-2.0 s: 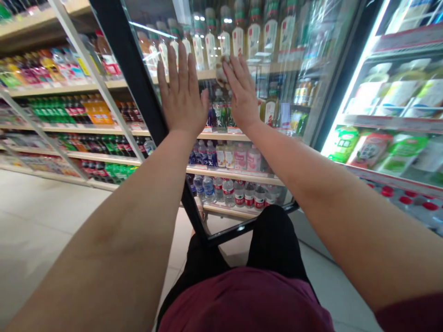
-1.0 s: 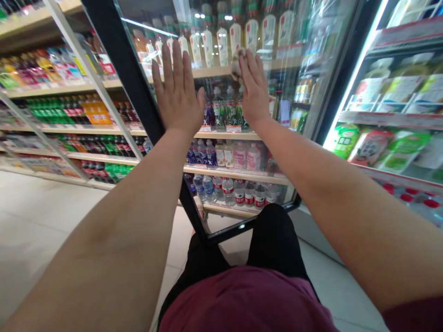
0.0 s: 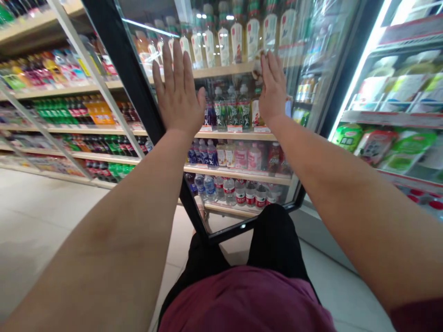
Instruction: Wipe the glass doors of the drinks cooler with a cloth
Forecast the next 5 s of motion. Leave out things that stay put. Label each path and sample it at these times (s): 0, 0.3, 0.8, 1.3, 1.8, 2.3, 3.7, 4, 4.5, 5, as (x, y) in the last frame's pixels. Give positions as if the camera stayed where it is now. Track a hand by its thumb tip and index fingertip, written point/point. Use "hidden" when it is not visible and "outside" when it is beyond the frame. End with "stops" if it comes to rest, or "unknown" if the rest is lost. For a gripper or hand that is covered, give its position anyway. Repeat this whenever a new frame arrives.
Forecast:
patterned beige cloth: (260, 68) (265, 76) (276, 75) (283, 82) (290, 92) (297, 92) (302, 107) (303, 106) (297, 81) (269, 60)
left hand: (211, 91)/(196, 44) (213, 89)/(196, 40) (215, 90)/(195, 39) (216, 90)/(194, 41) (215, 90)/(196, 43) (218, 97)/(192, 45) (211, 90)/(191, 46) stops
right hand: (268, 86)/(256, 58) (271, 87)/(264, 58) (279, 88)/(277, 64) (284, 98)/(284, 74) (289, 102)/(292, 81) (297, 102)/(301, 80) (301, 119)/(307, 99) (302, 118)/(309, 99) (299, 94)/(302, 71) (273, 78)/(272, 48)

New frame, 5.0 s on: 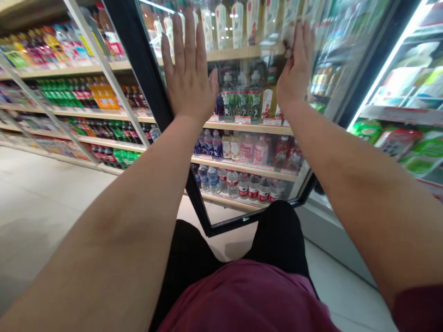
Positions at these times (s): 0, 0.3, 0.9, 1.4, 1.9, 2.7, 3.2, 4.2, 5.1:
patterned beige cloth: (291, 41) (268, 51) (261, 10) (237, 44) (230, 43) (224, 51) (252, 29) (247, 59) (244, 47)
left hand: (222, 73)/(205, 20) (225, 73)/(210, 19) (229, 74)/(210, 16) (225, 75)/(202, 23) (223, 73)/(203, 24) (223, 73)/(205, 24) (227, 79)/(204, 19) (215, 75)/(205, 21) (212, 76)/(201, 34)
right hand: (293, 63)/(295, 27) (277, 60)/(266, 26) (270, 51)/(261, 5) (245, 54)/(226, 21) (236, 54)/(216, 21) (226, 57)/(209, 34) (256, 46)/(239, 22) (251, 69)/(234, 29) (248, 60)/(230, 27)

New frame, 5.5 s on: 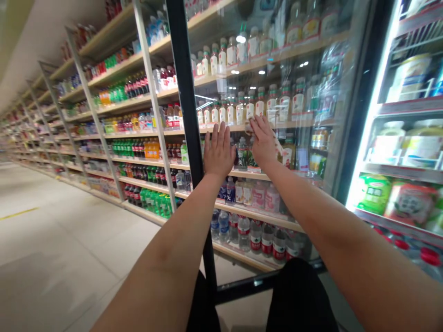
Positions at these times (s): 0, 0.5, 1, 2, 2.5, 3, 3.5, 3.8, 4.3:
patterned beige cloth: (255, 131) (257, 133) (266, 133) (287, 132) (311, 139) (314, 129) (317, 119) (309, 104) (276, 95)
left hand: (233, 146)/(228, 127) (233, 146)/(228, 127) (234, 147)/(229, 126) (236, 146)/(231, 123) (237, 145)/(232, 122) (243, 144)/(230, 122) (241, 147)/(234, 119) (240, 149)/(236, 119) (240, 148)/(234, 123)
right hand: (258, 138)/(247, 122) (260, 138)/(249, 122) (270, 141)/(260, 123) (289, 138)/(285, 125) (309, 143)/(312, 129) unknown

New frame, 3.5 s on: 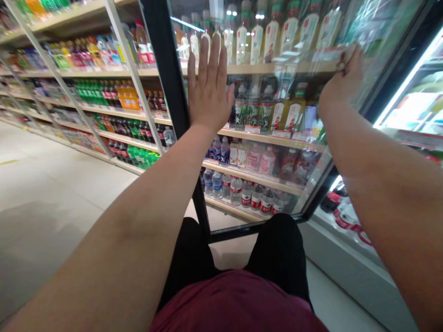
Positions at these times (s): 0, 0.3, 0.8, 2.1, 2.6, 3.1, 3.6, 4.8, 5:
patterned beige cloth: (345, 61) (345, 31) outside hidden (268, 49) (259, 69) (251, 87) (250, 146) (241, 121)
left hand: (240, 89)/(233, 35) (238, 92)/(236, 35) (238, 91)/(233, 44) (255, 55)/(263, 6) (264, 82)/(275, 49) (254, 95)/(266, 78) (253, 106)/(259, 89) (243, 154)/(257, 139) (240, 144)/(252, 124)
right hand: (337, 83)/(352, 51) (338, 58)/(358, 20) (309, 21)/outside unknown

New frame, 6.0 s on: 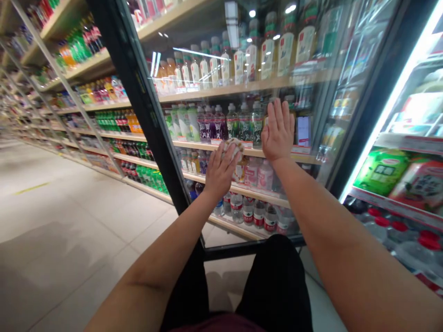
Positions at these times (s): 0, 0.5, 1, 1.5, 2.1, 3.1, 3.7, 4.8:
patterned beige cloth: (234, 150) (233, 148) (221, 117) (212, 92) (223, 108) (238, 127) (222, 106) (244, 139)
left hand: (230, 168)/(242, 155) (227, 160)/(239, 146) (221, 141)/(229, 122) (219, 126)/(225, 101) (220, 130)/(230, 113) (226, 139)/(241, 126) (225, 134)/(231, 115) (231, 147)/(248, 139)
right hand: (266, 128)/(266, 106) (266, 127)/(267, 105) (267, 128)/(267, 106) (267, 128)/(268, 106) (270, 113)/(273, 89) (267, 101)/(275, 77) (267, 104)/(275, 78) (268, 105)/(275, 80)

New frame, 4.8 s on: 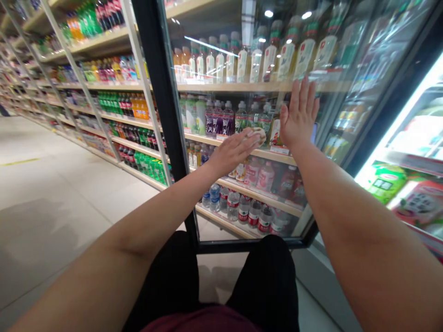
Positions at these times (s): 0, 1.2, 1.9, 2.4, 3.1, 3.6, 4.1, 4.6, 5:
patterned beige cloth: (255, 137) (255, 138) (249, 123) (255, 142) (249, 138) (269, 129) (259, 134) (257, 125) (248, 121)
left hand: (241, 144)/(258, 137) (241, 146)/(259, 137) (240, 142)/(256, 130) (240, 153)/(260, 142) (232, 140)/(251, 139) (256, 138)/(267, 135) (243, 141)/(255, 133) (255, 143)/(266, 133) (248, 138)/(263, 124)

